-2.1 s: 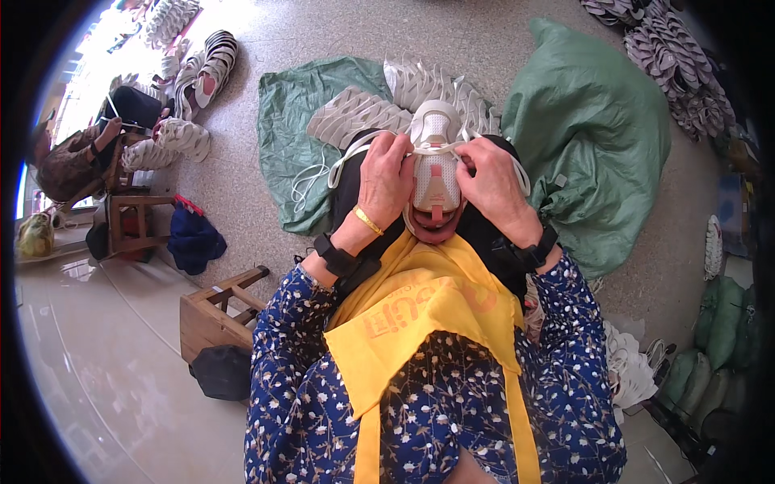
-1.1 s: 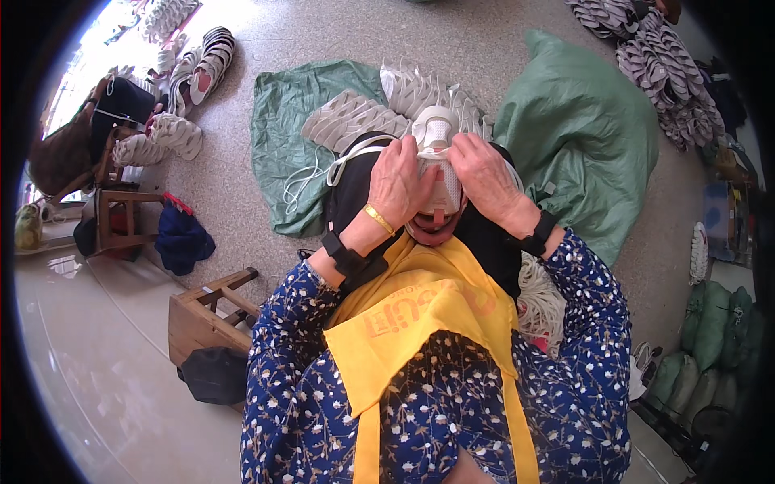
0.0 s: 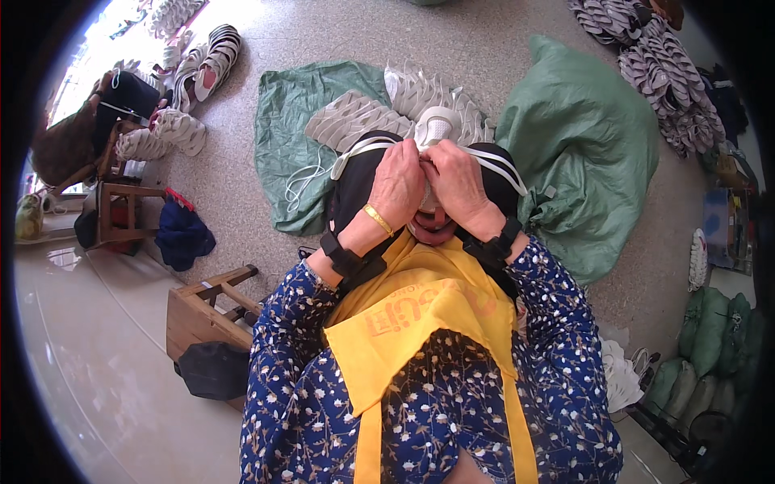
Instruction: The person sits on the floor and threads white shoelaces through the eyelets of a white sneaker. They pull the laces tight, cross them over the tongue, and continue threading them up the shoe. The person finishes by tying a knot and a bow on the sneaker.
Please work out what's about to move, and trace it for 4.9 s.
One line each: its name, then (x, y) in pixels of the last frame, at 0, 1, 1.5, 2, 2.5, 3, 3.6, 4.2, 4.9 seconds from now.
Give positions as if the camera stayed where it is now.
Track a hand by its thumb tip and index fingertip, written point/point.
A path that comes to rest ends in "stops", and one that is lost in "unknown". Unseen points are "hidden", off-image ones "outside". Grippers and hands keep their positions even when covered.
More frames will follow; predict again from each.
white shoelace: (423, 151) (474, 154) (442, 153) (469, 144) (439, 164) (438, 157) (436, 167) stops
left hand: (416, 163)/(415, 155) (416, 157)/(411, 155) (433, 165)/(427, 153) (423, 154)/(423, 159) (238, 155)/(245, 172) (407, 158)/(400, 148) (416, 156)/(410, 161) (426, 163)/(419, 159) (429, 164)/(421, 157)
right hand: (424, 162)/(426, 158) (571, 150)/(572, 170) (448, 102)/(431, 107) (566, 99)/(545, 106) (624, 234)/(622, 242) (489, 169)/(485, 160) (476, 183)/(478, 189) (487, 170)/(488, 167) (447, 154)/(443, 148)

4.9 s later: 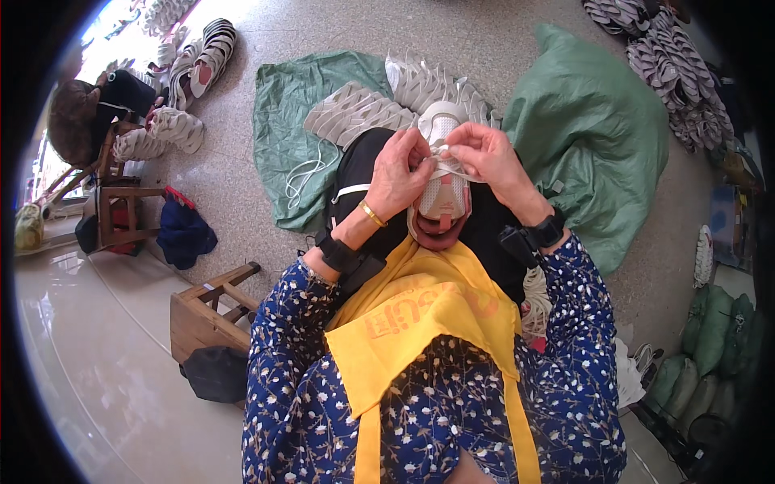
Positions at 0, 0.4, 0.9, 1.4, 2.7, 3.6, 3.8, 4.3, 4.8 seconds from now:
left hand: (431, 160)/(423, 153) (430, 160)/(421, 153) (435, 149)/(430, 144) (433, 149)/(429, 147) (425, 166)/(413, 159) (401, 173)/(394, 171) (382, 170)/(375, 170) (279, 177)/(274, 178) (210, 196)/(206, 201)
right hand: (450, 150)/(446, 144) (453, 150)/(455, 143) (447, 152)/(452, 147) (464, 151)/(467, 146) (456, 170)/(462, 153) (486, 183)/(488, 180) (504, 190)/(506, 187) (577, 227)/(577, 223) (598, 236)/(598, 233)

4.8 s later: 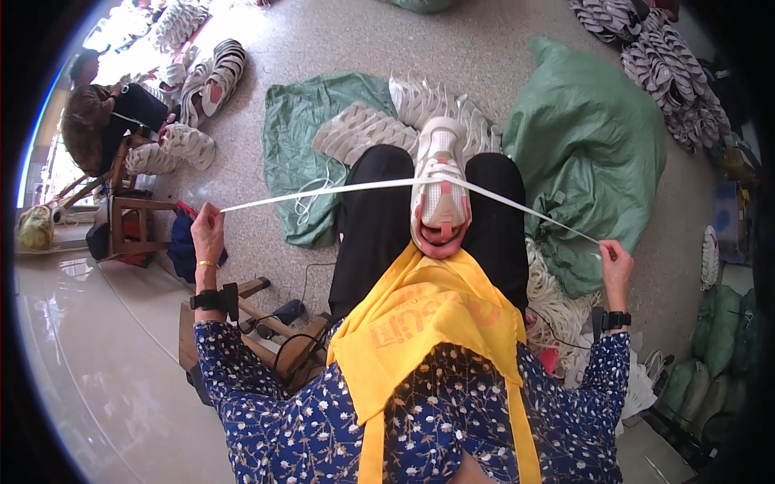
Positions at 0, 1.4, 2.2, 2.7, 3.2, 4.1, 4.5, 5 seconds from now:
left hand: (221, 210)/(216, 215) (376, 221)/(367, 223) (400, 185)/(396, 185) (406, 177)/(402, 177) (408, 178)/(403, 178) (414, 178)/(407, 176) (416, 182)/(402, 177) (420, 192)/(414, 177)
right hand: (603, 245)/(603, 242) (509, 222)/(505, 225) (470, 177)/(469, 175) (461, 179)/(464, 178) (466, 180)/(469, 178) (464, 178)/(467, 176) (470, 186)/(482, 179) (469, 186)/(472, 179)

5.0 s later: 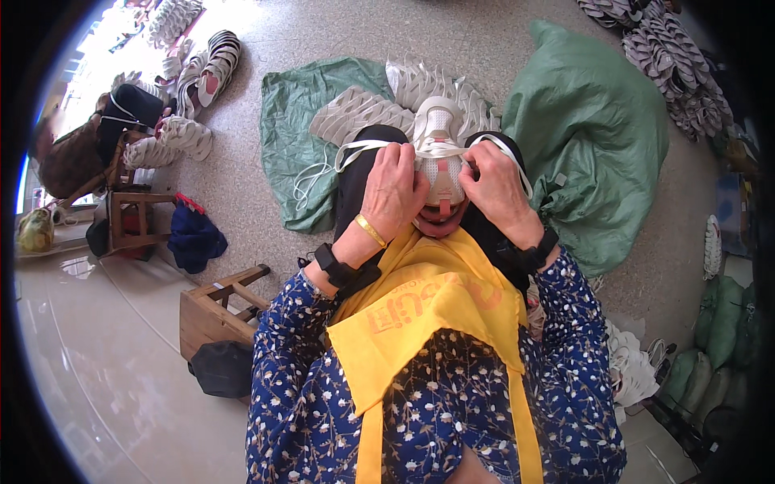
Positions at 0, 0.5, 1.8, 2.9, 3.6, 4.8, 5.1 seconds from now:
left hand: (418, 173)/(412, 158) (419, 174)/(412, 158) (423, 176)/(413, 161) (416, 165)/(411, 161) (449, 171)/(449, 156) (335, 170)/(324, 165) (413, 161)/(404, 156)
right hand: (468, 167)/(471, 160) (470, 163)/(474, 160) (449, 177)/(453, 174) (476, 174)/(484, 176) (443, 130)/(445, 135) (567, 191)/(559, 190) (494, 174)/(490, 170)

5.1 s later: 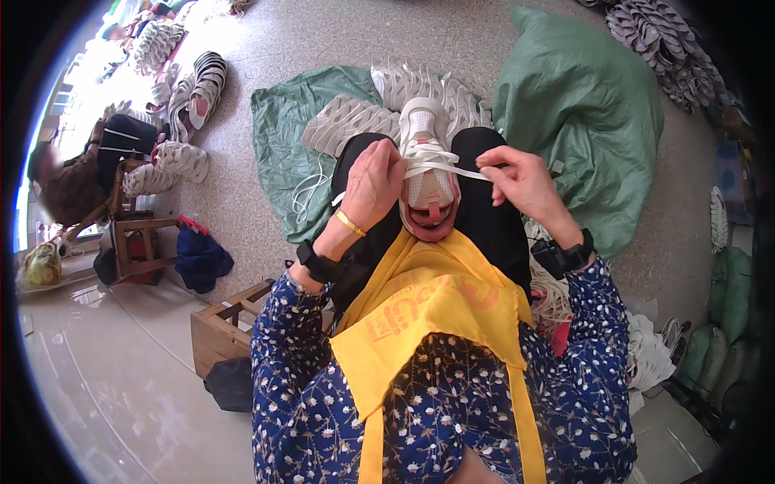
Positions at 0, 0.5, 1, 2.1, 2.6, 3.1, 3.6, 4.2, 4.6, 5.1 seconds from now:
left hand: (402, 164)/(393, 160) (390, 141)/(386, 138) (406, 170)/(400, 167) (414, 177)/(400, 172) (396, 181)/(380, 175) (380, 195)/(368, 191) (400, 187)/(385, 184) (412, 177)/(399, 175) (408, 183)/(398, 183) (394, 188)/(389, 190)
right hand: (485, 168)/(481, 164) (455, 168)/(459, 168) (463, 171)/(470, 172) (447, 160)/(443, 156) (452, 177)/(451, 153) (459, 180)/(466, 176) (435, 162)/(438, 159) (425, 158)/(429, 155) (483, 174)/(483, 173) (479, 93)/(467, 81)

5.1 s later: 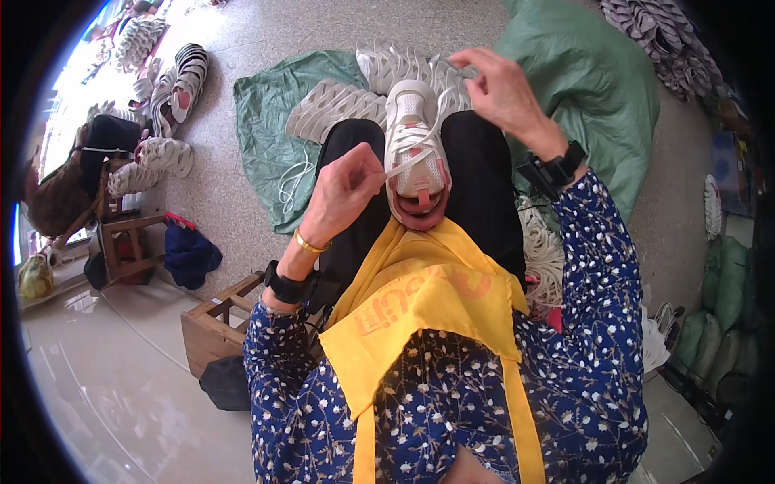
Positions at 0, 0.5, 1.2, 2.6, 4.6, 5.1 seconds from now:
white shoelace: (420, 142) (417, 153) (424, 146) (416, 138) (401, 152) (405, 147)
left hand: (379, 176)/(374, 178) (361, 168)/(358, 169) (414, 171)/(404, 165) (405, 161)/(398, 160) (263, 188)/(255, 187) (383, 177)/(375, 169)
right hand: (468, 75)/(455, 62) (454, 129)/(472, 144) (455, 164)/(449, 151) (440, 153)/(444, 155) (420, 136)/(423, 129) (427, 146)/(428, 140)

